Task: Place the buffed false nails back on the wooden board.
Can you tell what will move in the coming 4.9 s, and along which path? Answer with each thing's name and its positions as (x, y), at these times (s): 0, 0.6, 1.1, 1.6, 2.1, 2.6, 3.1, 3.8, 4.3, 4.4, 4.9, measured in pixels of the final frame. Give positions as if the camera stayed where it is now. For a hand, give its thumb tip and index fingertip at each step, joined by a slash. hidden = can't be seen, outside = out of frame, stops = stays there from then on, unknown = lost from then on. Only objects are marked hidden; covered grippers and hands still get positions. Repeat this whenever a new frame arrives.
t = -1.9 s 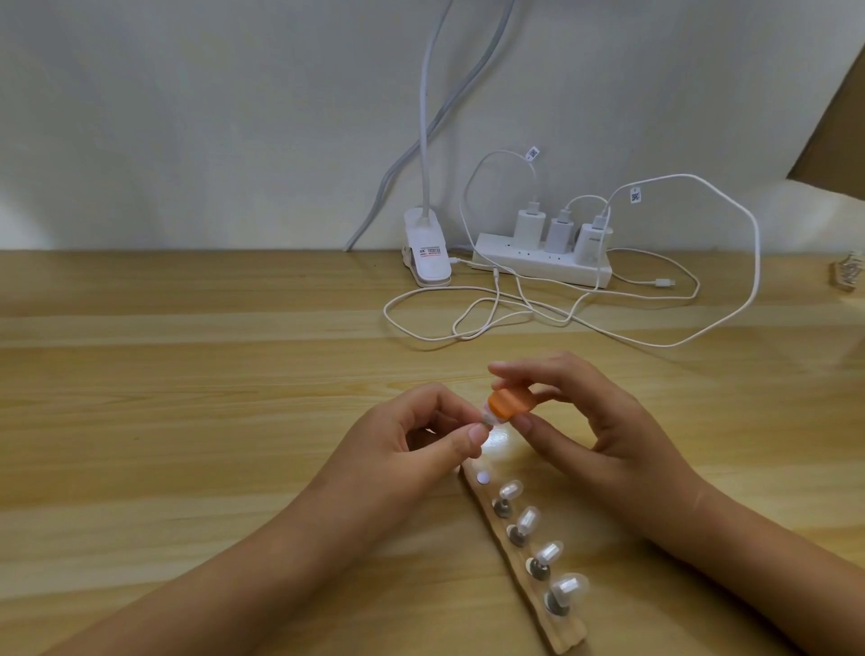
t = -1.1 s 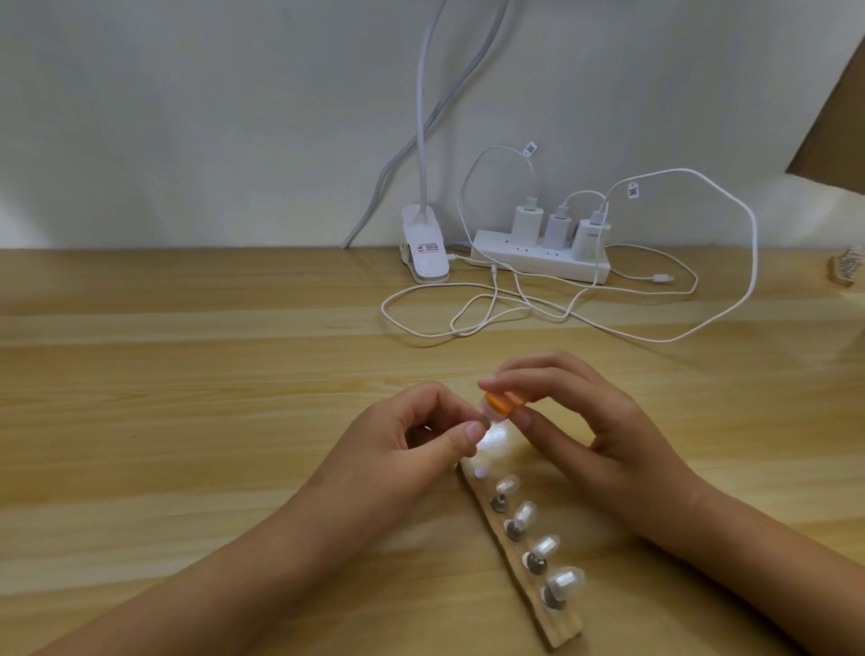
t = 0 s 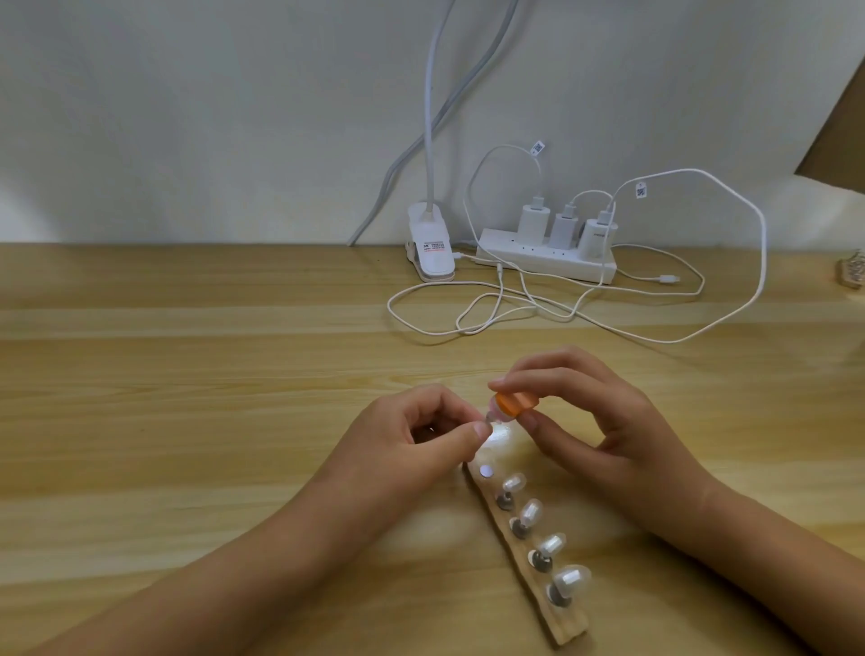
left hand: (485, 429)/(491, 431) (493, 429)/(502, 430) (483, 422)/(487, 412) (488, 428)/(483, 424) stops

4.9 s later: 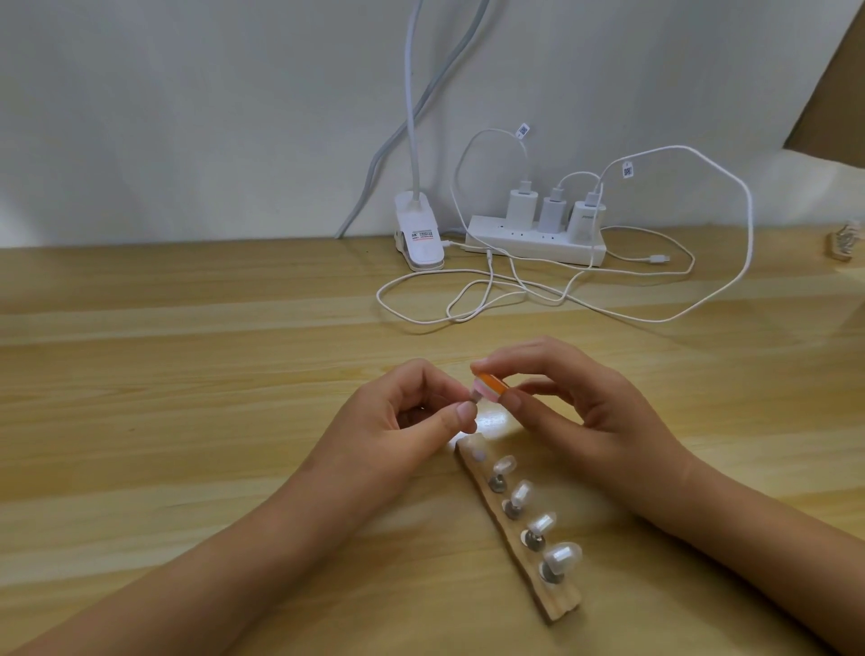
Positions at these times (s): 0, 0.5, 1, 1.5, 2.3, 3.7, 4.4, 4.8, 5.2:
orange and pink nail buffer: (489, 387) (491, 391) (492, 395) (498, 398) (498, 391) (490, 390) (495, 391) (507, 380) (507, 373)
left hand: (472, 410)/(473, 408) (473, 409)/(474, 409) (472, 407)/(474, 406) (478, 410)/(482, 410) (483, 422)/(490, 416) (479, 407)/(479, 403) (476, 407)/(479, 405) (476, 404)/(477, 402) (473, 401)/(474, 396)
right hand: (500, 393)/(476, 365) (500, 396)/(476, 367) (500, 397)/(479, 369) (502, 406)/(480, 383) (509, 398)/(476, 374) (494, 395)/(479, 373) (497, 399)/(486, 376) (507, 395)/(496, 365) (504, 387)/(497, 361)

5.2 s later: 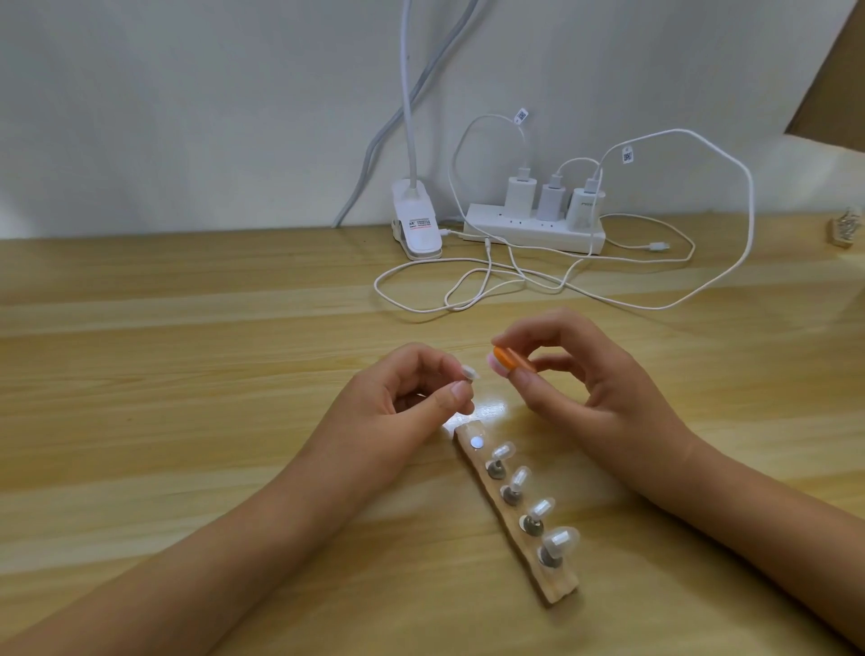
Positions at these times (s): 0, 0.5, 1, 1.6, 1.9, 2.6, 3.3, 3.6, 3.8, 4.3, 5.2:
orange and pink nail buffer: (506, 360) (510, 351) (509, 362) (498, 377) (497, 373) (495, 367) (490, 382) (521, 334) (506, 352) (498, 373) (487, 382)
clear false nail on metal stand: (468, 376) (468, 378) (478, 384) (477, 403) (477, 398) (474, 393) (480, 391) (483, 390) (477, 391) (479, 393) (470, 395)
left hand: (471, 388)/(472, 383) (470, 393)/(481, 386) (472, 397)/(488, 389) (476, 405)/(496, 400) (476, 401)/(492, 402) (477, 393)/(493, 390) (473, 397)/(491, 395) (470, 400)/(490, 396) (484, 402)/(486, 399) (492, 408)/(481, 401) (486, 401)/(478, 397)
right hand: (503, 373)/(495, 347) (506, 370)/(501, 329) (510, 375)/(487, 339) (515, 379)/(476, 361) (517, 373)/(474, 354) (512, 373)/(474, 354) (513, 382)/(468, 368) (529, 350)/(503, 321) (515, 361)/(487, 333) (511, 378)/(476, 355) (503, 385)/(470, 357)

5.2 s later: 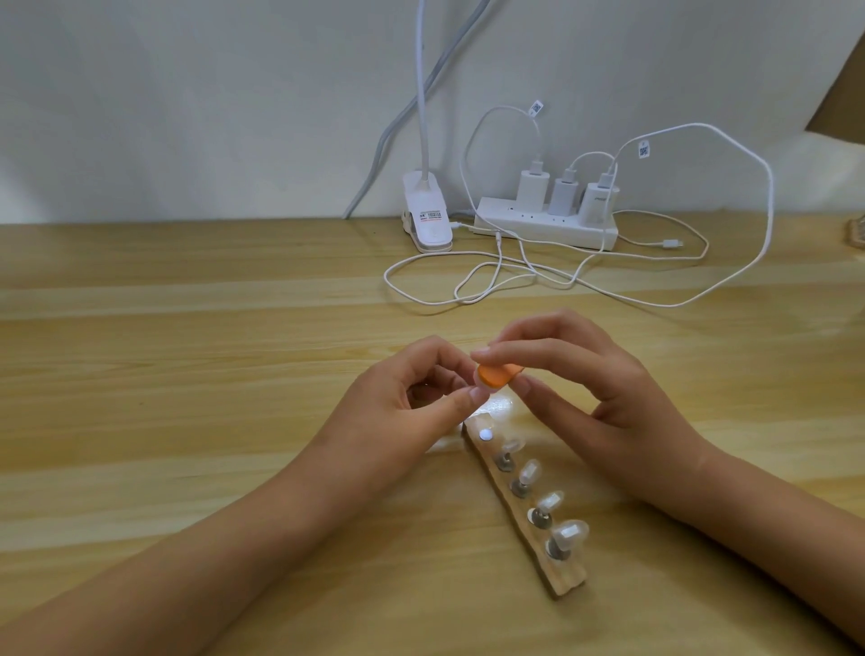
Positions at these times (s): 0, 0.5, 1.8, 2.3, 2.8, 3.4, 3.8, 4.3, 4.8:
orange and pink nail buffer: (497, 375) (501, 370) (513, 361) (509, 367) (511, 379) (516, 380) (505, 390) (508, 386) (528, 344)
clear false nail on metal stand: (481, 387) (481, 383) (483, 379) (484, 382) (492, 397) (501, 401) (494, 406) (496, 403) (495, 382)
left hand: (497, 394)/(489, 389) (493, 392)/(480, 390) (492, 395)/(479, 394) (493, 396)/(480, 395) (494, 407)/(489, 401) (499, 412)/(489, 410) (501, 415)/(491, 413) (500, 411)/(493, 410) (498, 396)/(497, 378)
right hand: (514, 379)/(481, 349) (513, 376)/(487, 348) (518, 378)/(502, 352) (516, 381)/(498, 360) (527, 384)/(487, 373) (531, 380)/(490, 373) (527, 388)/(485, 379) (527, 386)/(488, 374) (535, 353)/(515, 326)

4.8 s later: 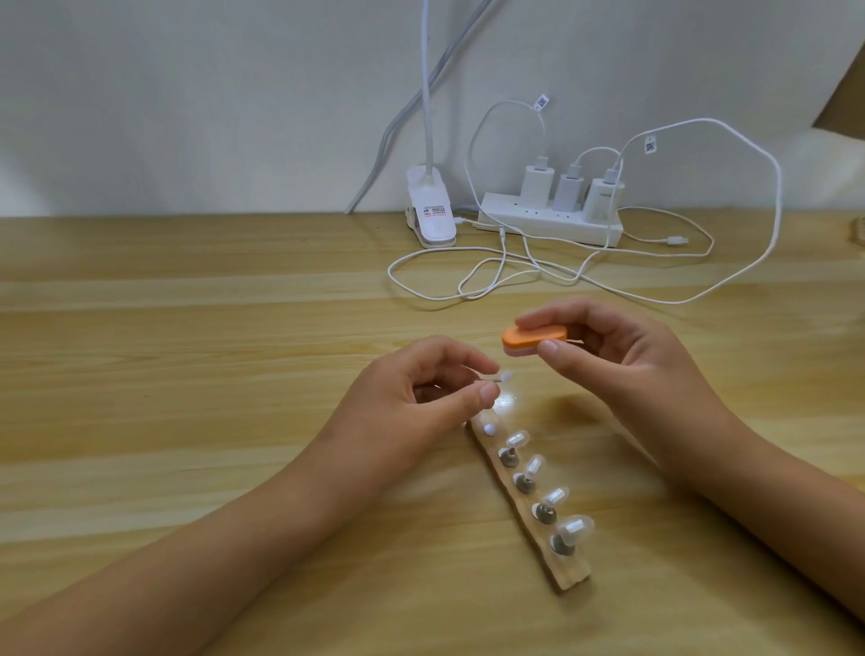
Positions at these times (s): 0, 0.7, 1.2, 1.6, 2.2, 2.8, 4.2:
orange and pink nail buffer: (534, 339) (523, 366) (520, 371) (523, 365) (513, 368) (505, 370) (503, 367)
left hand: (503, 391)/(502, 373) (501, 400)/(500, 397) (503, 396)/(501, 398) (501, 393)/(503, 392) (498, 389)/(505, 388) (500, 386)/(499, 391) (488, 387)/(491, 388)
right hand: (541, 348)/(520, 322) (530, 371)/(510, 362) (537, 376)/(510, 367) (531, 371)/(508, 358) (525, 368)/(500, 356) (520, 374)/(484, 347) (515, 373)/(483, 342)

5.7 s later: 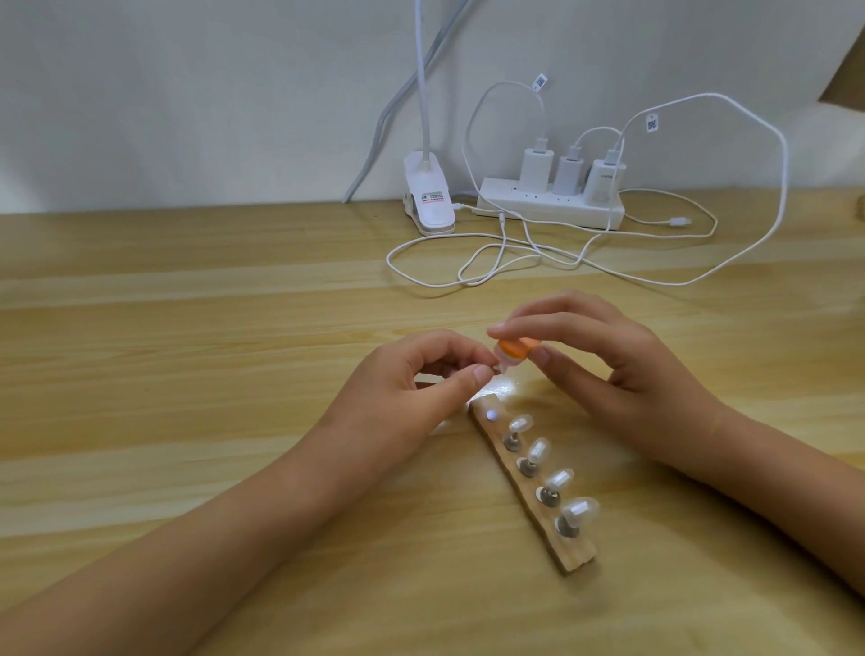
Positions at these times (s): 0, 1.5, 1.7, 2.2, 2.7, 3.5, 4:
orange and pink nail buffer: (516, 349) (540, 311) (539, 313) (538, 312) (540, 310) (516, 343) (513, 344)
clear false nail on metal stand: (499, 368) (500, 395) stops
clear false nail on metal stand: (516, 434) (516, 434) (516, 434) (517, 427) (463, 338) (484, 348) (483, 351)
left hand: (491, 370)/(506, 373) (504, 407)/(502, 396) (507, 404)/(488, 378) (529, 440)/(507, 434) (484, 350)/(480, 348) (493, 360)/(487, 358) (492, 361)/(482, 363)
right hand: (534, 351)/(495, 330) (546, 320)/(530, 276) (546, 320)/(526, 283) (545, 322)/(523, 287) (557, 315)/(517, 287) (518, 355)/(498, 318) (521, 355)/(498, 321)

